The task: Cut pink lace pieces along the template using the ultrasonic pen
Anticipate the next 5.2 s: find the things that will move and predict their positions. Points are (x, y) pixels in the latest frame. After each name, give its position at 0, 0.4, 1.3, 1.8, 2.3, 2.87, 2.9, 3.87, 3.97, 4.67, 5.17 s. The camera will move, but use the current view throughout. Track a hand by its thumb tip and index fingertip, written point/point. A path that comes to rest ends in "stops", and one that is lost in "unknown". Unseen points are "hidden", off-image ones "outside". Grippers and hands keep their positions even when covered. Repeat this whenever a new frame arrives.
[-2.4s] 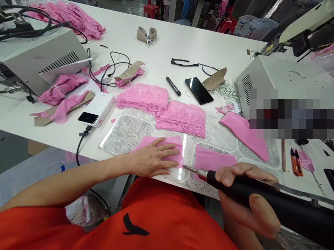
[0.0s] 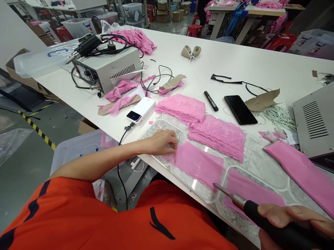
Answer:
black ultrasonic pen with metal tip: hidden hidden hidden outside outside outside outside (240, 189) (233, 184) (205, 168) (200, 164)
left hand: (174, 151)/(174, 153) (177, 149)/(177, 150) (175, 154)/(182, 156) (209, 160)/(208, 159) (216, 156)/(219, 157) (190, 159)/(196, 156) (187, 158)/(194, 155) (167, 151)/(172, 145) (170, 153)/(174, 144) stops

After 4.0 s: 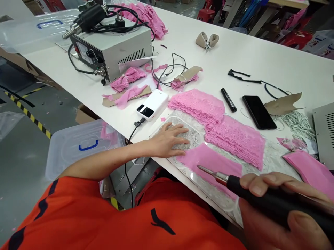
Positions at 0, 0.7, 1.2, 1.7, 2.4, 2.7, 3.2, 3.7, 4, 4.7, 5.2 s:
black ultrasonic pen with metal tip: (284, 207) (257, 188) (249, 183) (249, 182) (320, 187) (323, 184) outside outside outside outside outside
left hand: (184, 154)/(188, 145) (186, 153)/(188, 144) (185, 153)/(188, 145) (184, 152)/(188, 145) (191, 155)/(196, 155) (192, 157)/(200, 155) (191, 156)/(200, 155) (191, 156)/(204, 155) (191, 154)/(203, 154) (221, 199)/(234, 195) (220, 199)/(233, 194)
right hand: (291, 211)/(289, 189) (243, 182)/(242, 164) (234, 177)/(234, 160) (230, 174)/(232, 160) (280, 165)/(289, 155) (282, 160)/(289, 150) outside outside outside outside outside

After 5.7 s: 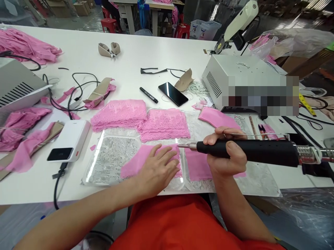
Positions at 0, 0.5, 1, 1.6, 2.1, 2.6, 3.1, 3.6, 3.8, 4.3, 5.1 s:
black ultrasonic pen with metal tip: (248, 151) (251, 149) (248, 148) (242, 149) (229, 148) (225, 148) (235, 151) (240, 153) (236, 151) (197, 144) (180, 142)
left hand: (178, 166)/(178, 163) (181, 170)/(182, 156) (181, 170)/(181, 156) (181, 172)/(180, 156) (159, 171)/(160, 160) (154, 172)/(154, 159) (158, 175)/(157, 158) (158, 175)/(156, 157) (157, 175)/(155, 157) (154, 178)/(151, 160) (155, 179)/(151, 160)
right hand: (228, 144)/(226, 134) (228, 142)/(228, 132) (226, 142)/(225, 132) (217, 142)/(219, 138) (214, 143)/(213, 134) (205, 142)/(204, 133) (215, 145)/(215, 135) (221, 147)/(219, 137) (221, 147)/(219, 137) (179, 139)/(177, 131) (163, 138)/(163, 132)

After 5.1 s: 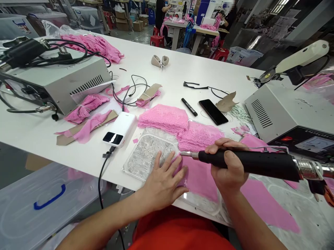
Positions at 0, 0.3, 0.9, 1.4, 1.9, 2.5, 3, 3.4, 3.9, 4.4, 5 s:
black ultrasonic pen with metal tip: (250, 162) (253, 162) (245, 166) (242, 170) (233, 173) (223, 175) (316, 182) (291, 178) (276, 172) (304, 182) (306, 183)
left hand: (189, 189)/(187, 168) (185, 192)/(183, 172) (162, 196)/(169, 179) (159, 200)/(165, 183) (157, 201)/(163, 184) (158, 200)/(164, 183) (166, 185)/(176, 178) (185, 179)/(188, 166) (186, 181)/(187, 165) (195, 185)/(196, 170) (205, 191)/(203, 174)
right hand: (225, 152)/(226, 147) (227, 152)/(229, 147) (218, 156)/(220, 151) (215, 160)/(215, 154) (209, 163)/(209, 157) (194, 166)/(196, 162) (276, 168)/(275, 159) (259, 165)/(260, 158) (247, 159)/(249, 154) (269, 168)/(269, 160) (273, 170)/(273, 162)

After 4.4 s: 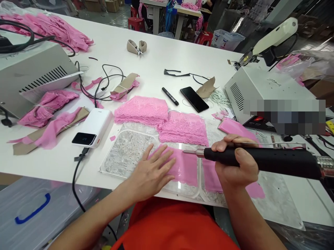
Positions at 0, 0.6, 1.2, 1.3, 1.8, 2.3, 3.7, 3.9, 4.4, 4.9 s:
black ultrasonic pen with metal tip: (262, 160) (264, 160) (261, 159) (261, 159) (297, 174) (300, 179) (304, 182) (310, 187) (312, 195) outside
left hand: (174, 175)/(175, 161) (184, 180)/(184, 163) (186, 181)/(184, 163) (186, 181)/(184, 163) (193, 191)/(192, 171) (200, 201)/(200, 181) (197, 201)/(199, 183) (193, 205)/(198, 189) (192, 205)/(198, 190) (201, 191)/(207, 186)
right hand: (235, 151)/(235, 143) (238, 152)/(239, 144) (234, 149)/(236, 143) (234, 149)/(236, 144) (268, 163)/(265, 154) (268, 167)/(268, 159) (265, 170)/(265, 163) (275, 177)/(272, 167) (278, 187)/(273, 175) (309, 183)/(306, 173)

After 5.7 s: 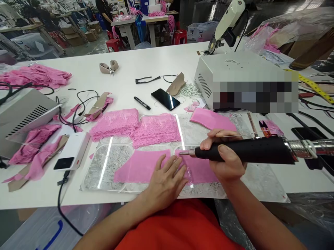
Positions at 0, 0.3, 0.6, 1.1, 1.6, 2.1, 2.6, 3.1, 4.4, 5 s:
black ultrasonic pen with metal tip: (245, 151) (250, 149) (249, 149) (245, 148) (240, 148) (237, 147) (295, 152) (264, 155) (247, 162) (246, 164)
left hand: (185, 177)/(187, 167) (181, 173)/(184, 167) (187, 180)/(187, 170) (186, 180)/(187, 167) (186, 180)/(187, 166) (186, 180)/(187, 166) (184, 177)/(186, 163) (184, 178)/(185, 160) (186, 177)/(180, 154) (187, 178)/(180, 154)
right hand: (220, 146)/(219, 137) (225, 145)/(225, 135) (224, 144)/(224, 135) (221, 144)/(221, 135) (217, 145)/(217, 135) (213, 143)/(213, 138) (264, 143)/(263, 135) (238, 147)/(239, 140) (226, 157)/(223, 147) (226, 160)/(222, 149)

